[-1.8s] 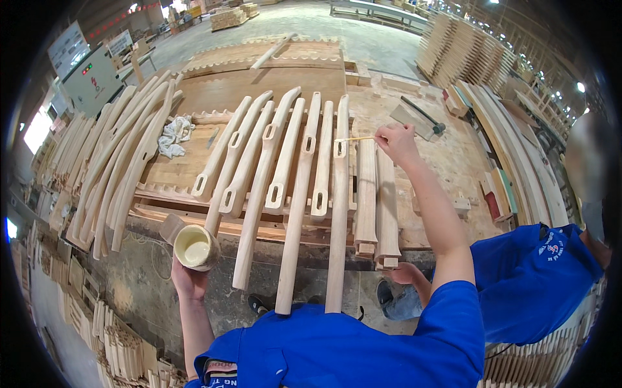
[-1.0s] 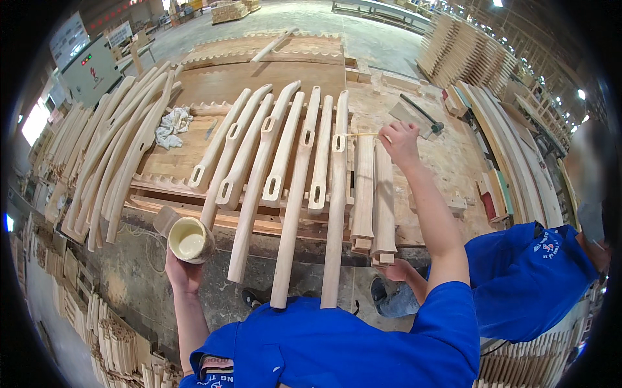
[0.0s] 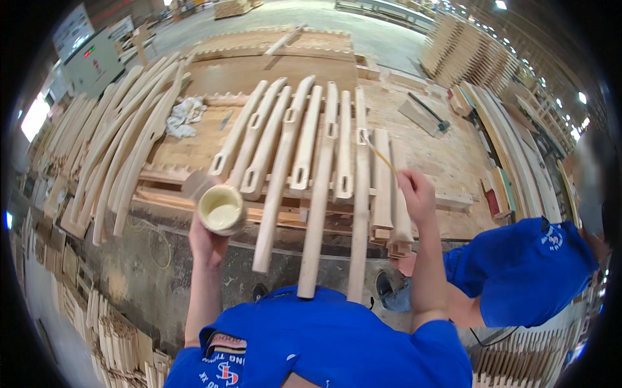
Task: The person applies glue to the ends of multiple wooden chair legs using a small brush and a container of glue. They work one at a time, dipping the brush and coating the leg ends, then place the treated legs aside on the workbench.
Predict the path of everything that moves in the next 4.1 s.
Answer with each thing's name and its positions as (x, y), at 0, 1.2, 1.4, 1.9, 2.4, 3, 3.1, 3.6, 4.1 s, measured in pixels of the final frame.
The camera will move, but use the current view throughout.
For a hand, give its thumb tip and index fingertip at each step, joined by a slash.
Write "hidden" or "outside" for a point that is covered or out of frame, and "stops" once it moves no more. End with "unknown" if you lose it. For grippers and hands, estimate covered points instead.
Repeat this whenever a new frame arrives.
round glue cup with brown flap: (222, 210) (250, 209) (264, 206) (229, 222) (231, 227) (234, 231) stops
thin wooden glue brush: (382, 157) (274, 226) (298, 216) (372, 182) (369, 178) (371, 177) (371, 180) (363, 201) (369, 177)
left hand: (200, 205)/(215, 193) (227, 185)/(239, 173) (240, 182)/(252, 169) (208, 206)/(221, 193) unknown
right hand: (400, 179)/(399, 176) (296, 245)/(298, 241) (324, 234)/(322, 232) (389, 187)/(394, 189) (386, 182)/(391, 184) (389, 183)/(395, 184) (390, 186)/(395, 187) (386, 202)/(393, 203) (386, 186)/(391, 187)

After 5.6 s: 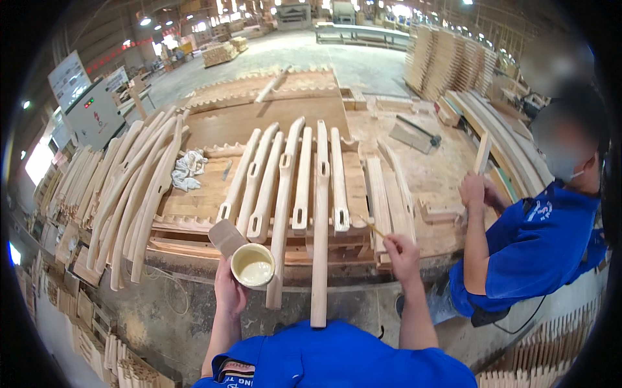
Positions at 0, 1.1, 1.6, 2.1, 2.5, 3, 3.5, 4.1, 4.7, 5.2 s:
round glue cup with brown flap: (253, 266) (285, 224) (293, 195) (250, 244) (251, 249) stops
thin wooden glue brush: (373, 228) (318, 216) (336, 166) (345, 165) (344, 164) (349, 174) (342, 166) (346, 167) (343, 162) (339, 169)
left hand: (230, 256)/(237, 243) (256, 214)/(263, 202) (267, 188)/(275, 180) (228, 234)/(242, 225) (227, 240)/(238, 229) stops
right hand: (386, 242)/(386, 240) (344, 215)/(344, 215) (357, 175)/(356, 178) (357, 165)/(360, 166) (359, 165)/(361, 166) (363, 175)/(366, 175) (357, 170)/(361, 171) (363, 172)/(364, 172) (357, 166)/(360, 166) (355, 171)/(357, 169)

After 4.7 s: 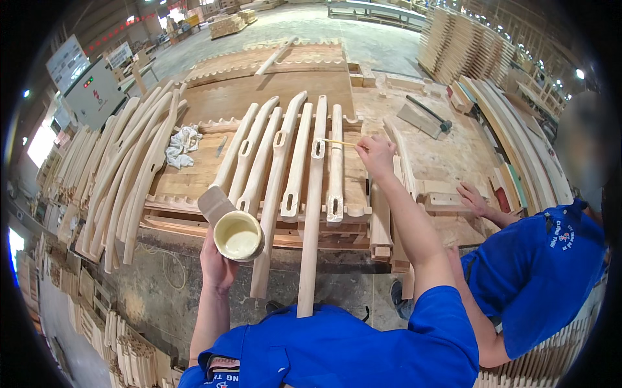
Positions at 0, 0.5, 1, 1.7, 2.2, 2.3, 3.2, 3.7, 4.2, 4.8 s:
round glue cup with brown flap: (238, 237) (237, 239) (235, 241) (243, 235) (221, 251) (217, 251) (243, 246) (208, 250) (214, 251) (216, 252)
thin wooden glue brush: (342, 143) (336, 150) (338, 145) (308, 248) (231, 265) (233, 266) (311, 225) (318, 194) (318, 199) (323, 201)
left hand: (213, 227)/(227, 214) (212, 228)/(224, 217) (210, 231)/(223, 219) (215, 219)/(223, 204) (199, 228)/(210, 214) (197, 228)/(208, 216) (217, 227)/(227, 212) (185, 240)/(193, 226) (191, 241)/(198, 226) (192, 242)/(199, 226)
right hand: (356, 148)/(360, 148) (354, 152)/(356, 151) (355, 151)/(358, 149) (339, 260)/(342, 254) (250, 273)/(259, 270) (251, 279)/(259, 274) (332, 238)/(333, 235) (342, 199)/(344, 198) (341, 203)/(343, 202) (347, 208)/(350, 208)

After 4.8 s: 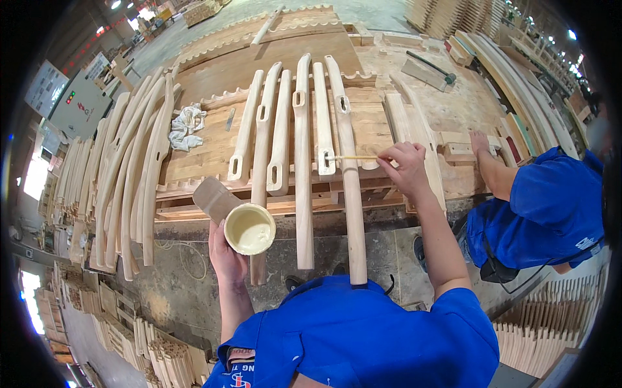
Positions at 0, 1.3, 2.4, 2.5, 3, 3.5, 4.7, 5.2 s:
round glue cup with brown flap: (250, 229) (252, 227) (234, 214) (229, 212) (247, 194) (258, 179) (221, 211) (218, 209)
thin wooden glue brush: (356, 157) (354, 172) (254, 217) (248, 215) (271, 206) (324, 102) (327, 90) (324, 91)
left hand: (221, 223)/(226, 204) (223, 221)/(227, 203) (205, 199)/(212, 185) (202, 197)/(209, 183) (222, 177)/(233, 164) (228, 167)/(238, 153) (196, 207)/(202, 192) (194, 205)/(199, 191)
right hand: (381, 162)/(384, 160) (382, 174)/(383, 172) (278, 209)/(280, 204) (275, 213)/(278, 207) (292, 215)/(296, 212) (343, 105)/(347, 105) (343, 87)/(344, 87) (343, 90)/(344, 90)

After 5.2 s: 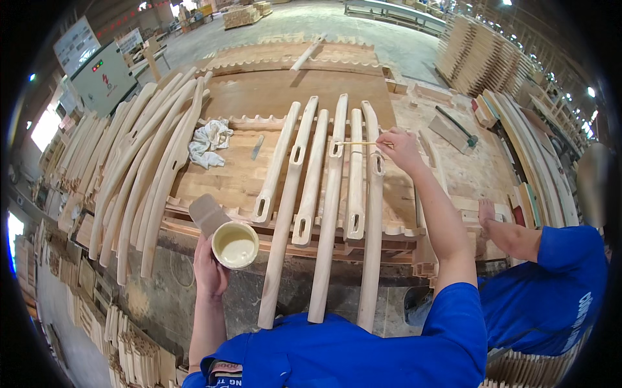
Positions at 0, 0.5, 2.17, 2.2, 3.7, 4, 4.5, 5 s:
round glue cup with brown flap: (234, 244) (235, 246) (237, 246) (239, 243) (267, 237) (248, 224) (227, 222) (225, 220)
thin wooden glue brush: (360, 143) (362, 148) (363, 159) (364, 157) (329, 241) (337, 231) (331, 233) (338, 237)
left hand: (209, 236)/(217, 220) (210, 237)/(217, 221) (210, 237)/(217, 221) (212, 234)/(219, 218) (241, 212)/(252, 200) (221, 209)/(233, 196) (206, 210)/(218, 198) (204, 210)/(215, 198)
right hand: (378, 146)/(379, 145) (380, 148)/(380, 147) (380, 158)/(379, 156) (380, 159)/(380, 156) (341, 263)/(341, 262) (356, 246)/(361, 245) (353, 244)/(357, 244) (361, 252)/(366, 249)

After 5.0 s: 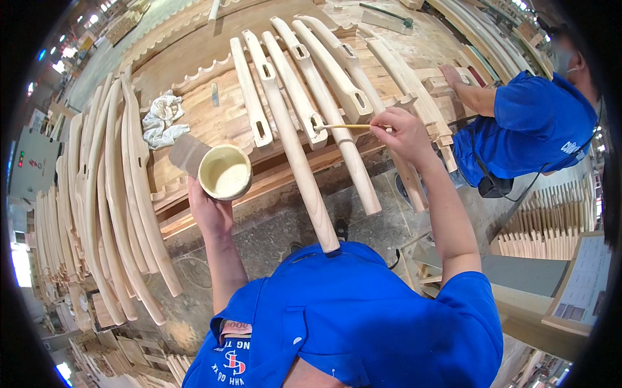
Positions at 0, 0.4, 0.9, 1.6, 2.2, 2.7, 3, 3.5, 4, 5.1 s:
round glue cup with brown flap: (224, 173) (223, 172) (223, 175) (224, 178) (225, 180) (229, 179) (228, 180) (224, 180) (234, 174) (251, 155)
thin wooden glue brush: (347, 126) (342, 117) (347, 123) (342, 144) (337, 120) (331, 126) (334, 127) (348, 142) (358, 144) (292, 141)
left hand: (198, 175)/(202, 157) (195, 175)/(199, 156) (195, 177)/(198, 159) (197, 180)/(200, 164) (199, 183)/(200, 166) (200, 181)/(204, 164) (200, 182)/(202, 164) (196, 183)/(198, 166) (203, 176)/(207, 159) (212, 152)/(215, 133)
right hand: (376, 129)/(378, 125) (370, 124)/(372, 119) (375, 129)/(376, 125) (376, 146)/(373, 140) (366, 132)/(363, 127) (363, 137)/(360, 132) (367, 136)/(366, 131) (381, 155)/(378, 149) (385, 163)/(383, 155) (323, 134)/(324, 129)

